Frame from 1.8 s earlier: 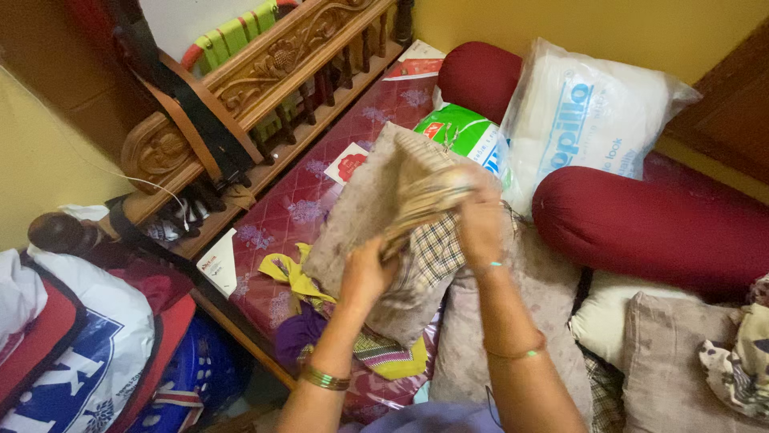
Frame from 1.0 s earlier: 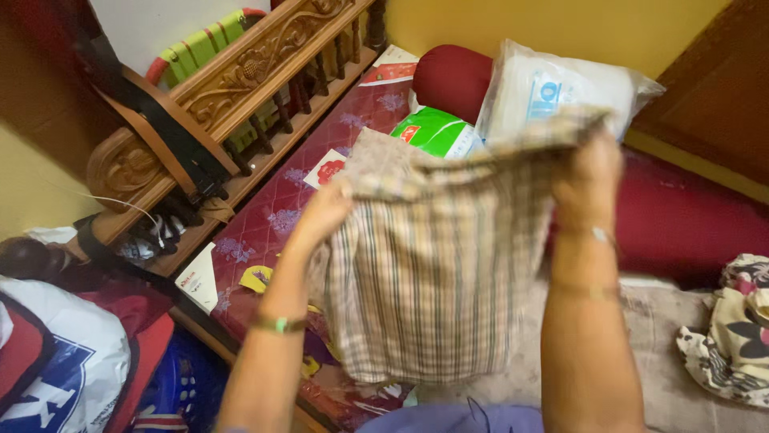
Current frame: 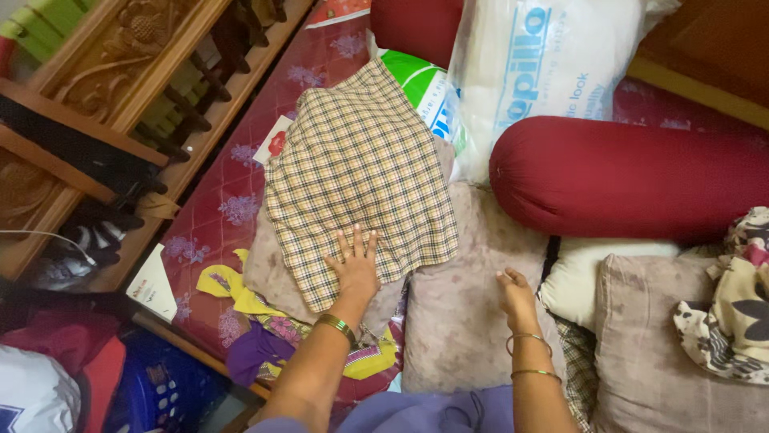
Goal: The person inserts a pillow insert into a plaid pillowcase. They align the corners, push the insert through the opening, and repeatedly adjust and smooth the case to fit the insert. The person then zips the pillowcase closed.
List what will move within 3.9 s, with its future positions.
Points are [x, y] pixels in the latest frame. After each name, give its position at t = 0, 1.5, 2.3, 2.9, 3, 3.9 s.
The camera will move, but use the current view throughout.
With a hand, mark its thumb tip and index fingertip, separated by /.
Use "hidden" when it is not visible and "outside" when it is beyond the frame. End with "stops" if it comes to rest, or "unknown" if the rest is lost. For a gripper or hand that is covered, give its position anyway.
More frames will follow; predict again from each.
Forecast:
beige floral pillow insert: [471, 301] [470, 291] [469, 293] [488, 305] [491, 306] outside
left hand: [373, 281]/[372, 230] [364, 275]/[364, 232] [368, 277]/[365, 234] [386, 275]/[378, 242] [389, 289]/[387, 260] [417, 289]/[417, 247]
right hand: [499, 274]/[505, 269] [497, 256]/[539, 242] [505, 255]/[544, 252] [523, 299]/[527, 295] [525, 308]/[532, 296] outside/[753, 421]

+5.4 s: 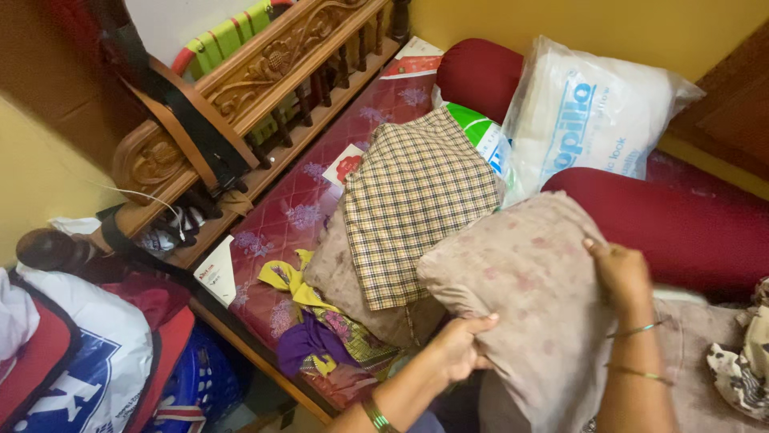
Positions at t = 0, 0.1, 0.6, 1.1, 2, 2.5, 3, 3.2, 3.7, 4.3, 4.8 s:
beige plaid pillowcase: [418, 202] [418, 202] [418, 202] [418, 202] [418, 202] [419, 197] [417, 203] [419, 201] [422, 195] [428, 185] [420, 182]
beige floral pillow insert: [535, 313] [520, 319] [515, 320] [536, 335] [514, 333] [539, 337] [532, 347] [533, 345] [531, 346] [497, 351] [487, 337]
left hand: [493, 317]/[505, 321] [477, 315]/[487, 317] [477, 342]/[486, 342] [503, 391]/[500, 367] [415, 273]/[415, 270] [415, 279]/[414, 271] [412, 283]/[412, 282] [418, 280]/[414, 277] [422, 259]/[421, 244] [445, 226]/[440, 215] [436, 234]/[443, 222]
right hand: [588, 244]/[593, 265] [579, 262]/[580, 281] [575, 279]/[570, 289] [594, 327]/[582, 313] [579, 342]/[570, 324] [598, 342]/[590, 321] [587, 343]/[577, 327] [590, 347]/[583, 326] [583, 356]/[574, 335] [516, 335]/[508, 322] [515, 306]/[512, 290]

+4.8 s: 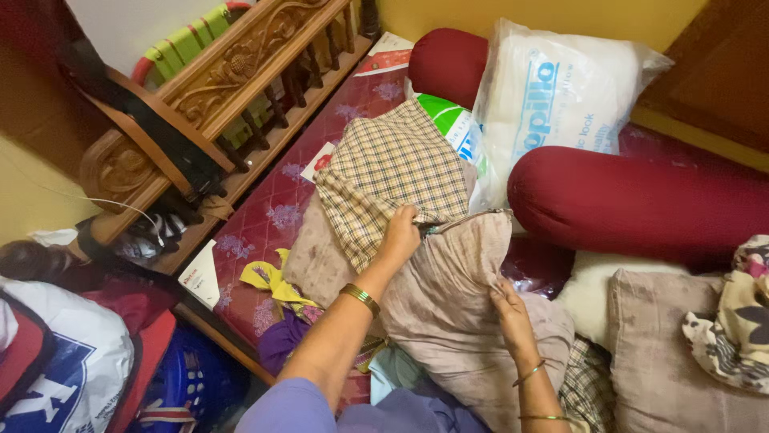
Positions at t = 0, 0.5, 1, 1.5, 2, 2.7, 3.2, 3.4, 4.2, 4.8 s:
beige plaid pillowcase: [392, 172] [399, 170] [401, 172] [412, 187] [418, 199] [414, 203] [420, 202] [423, 199] [425, 185] [439, 184]
beige floral pillow insert: [469, 322] [473, 323] [477, 328] [482, 335] [474, 331] [471, 332] [478, 328] [489, 330] [492, 330] [453, 311]
left hand: [410, 223]/[417, 211] [420, 218]/[427, 209] [433, 214]/[429, 205] [469, 259]/[468, 249] [389, 276]/[393, 268] [366, 302]/[362, 289] [395, 293]/[389, 284] [416, 287]/[416, 277] [450, 273]/[443, 249] [426, 266]/[434, 254]
right hand: [494, 290]/[492, 275] [500, 269]/[496, 263] [452, 298]/[476, 264] [450, 272]/[457, 267] [487, 277]/[501, 270] [470, 278]/[510, 265] [438, 304]/[484, 276] [414, 329]/[460, 288] [490, 283]/[489, 274] [495, 247]/[493, 235]

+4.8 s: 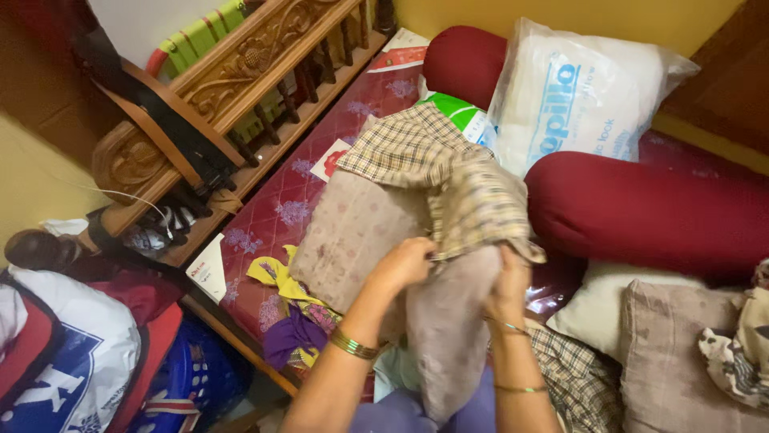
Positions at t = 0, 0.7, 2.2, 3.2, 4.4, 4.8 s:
beige plaid pillowcase: [447, 178] [430, 168] [434, 170] [433, 173] [436, 192] [438, 191]
beige floral pillow insert: [457, 307] [440, 284] [424, 276] [427, 280] [430, 292] [424, 290]
left hand: [431, 260]/[438, 249] [420, 277]/[396, 226] [380, 239]/[388, 209] [389, 235]/[388, 215] [382, 211]/[372, 204] [393, 190]/[392, 190]
right hand: [501, 243]/[499, 231] [423, 233]/[429, 223] [443, 243]/[459, 217] [425, 238]/[421, 234] [422, 285]/[421, 279] [420, 285]/[418, 278]

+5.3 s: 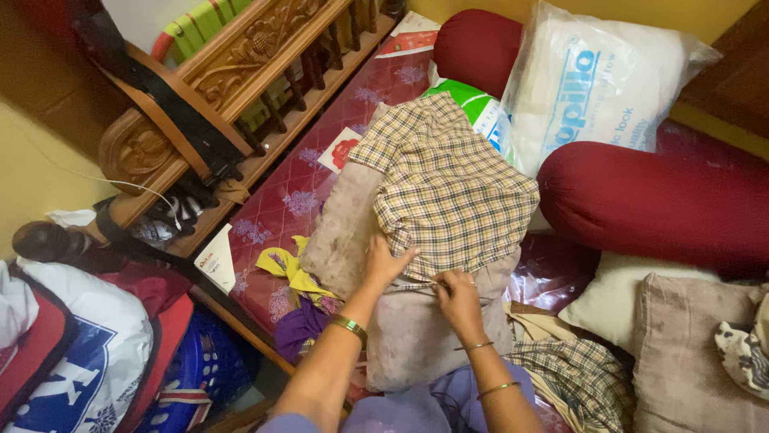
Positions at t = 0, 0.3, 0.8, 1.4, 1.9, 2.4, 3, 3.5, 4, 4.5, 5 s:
beige plaid pillowcase: [447, 192] [439, 187] [432, 185] [411, 167] [381, 175] [376, 173] [407, 167] [418, 168] [418, 172] [413, 181] [416, 181]
beige floral pillow insert: [439, 292] [438, 288] [432, 290] [415, 262] [418, 269] [416, 266] [424, 256] [430, 267] stops
left hand: [415, 247]/[381, 227] [396, 233]/[371, 226] [376, 229]/[365, 226] [343, 217]/[344, 212] [430, 204]/[424, 173] [436, 197]/[435, 193] [444, 215]/[451, 200] [393, 244]/[398, 223] [361, 244]/[356, 237] [363, 274]/[357, 267] [356, 262]/[347, 248]
right hand: [440, 284]/[439, 279] [501, 245]/[512, 233] [508, 235]/[506, 229] [456, 204]/[466, 185] [438, 219]/[455, 193] [420, 232]/[449, 197] [470, 204]/[481, 192] [437, 247]/[483, 223] [395, 289]/[421, 234] [393, 285]/[402, 250] [393, 280]/[407, 255]

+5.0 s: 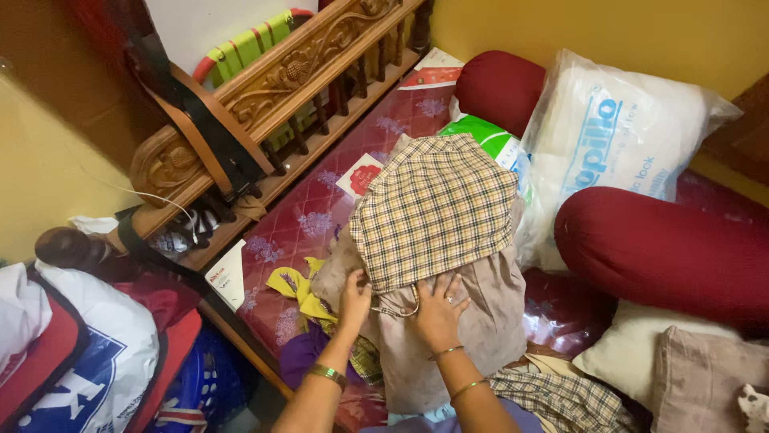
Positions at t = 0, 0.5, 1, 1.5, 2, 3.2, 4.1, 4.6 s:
beige plaid pillowcase: [435, 210] [435, 210] [434, 209] [471, 200] [473, 106] [477, 208] [515, 183] [507, 186]
beige floral pillow insert: [447, 301] [450, 303] [447, 300] [460, 327] [456, 294] [464, 288] [468, 279] [474, 280]
left hand: [370, 287]/[361, 272] [398, 277]/[379, 270] [395, 274]/[389, 275] [497, 253]/[484, 233] [380, 195]/[377, 167] [461, 238]/[453, 238] [463, 221]/[462, 211] [453, 222]/[455, 218]
right hand: [407, 309]/[422, 285] [412, 314]/[424, 282] [417, 315]/[448, 270] [465, 294]/[510, 244] [513, 248]/[515, 242] [499, 288]/[517, 262] [491, 287]/[518, 262] [444, 293]/[500, 263]

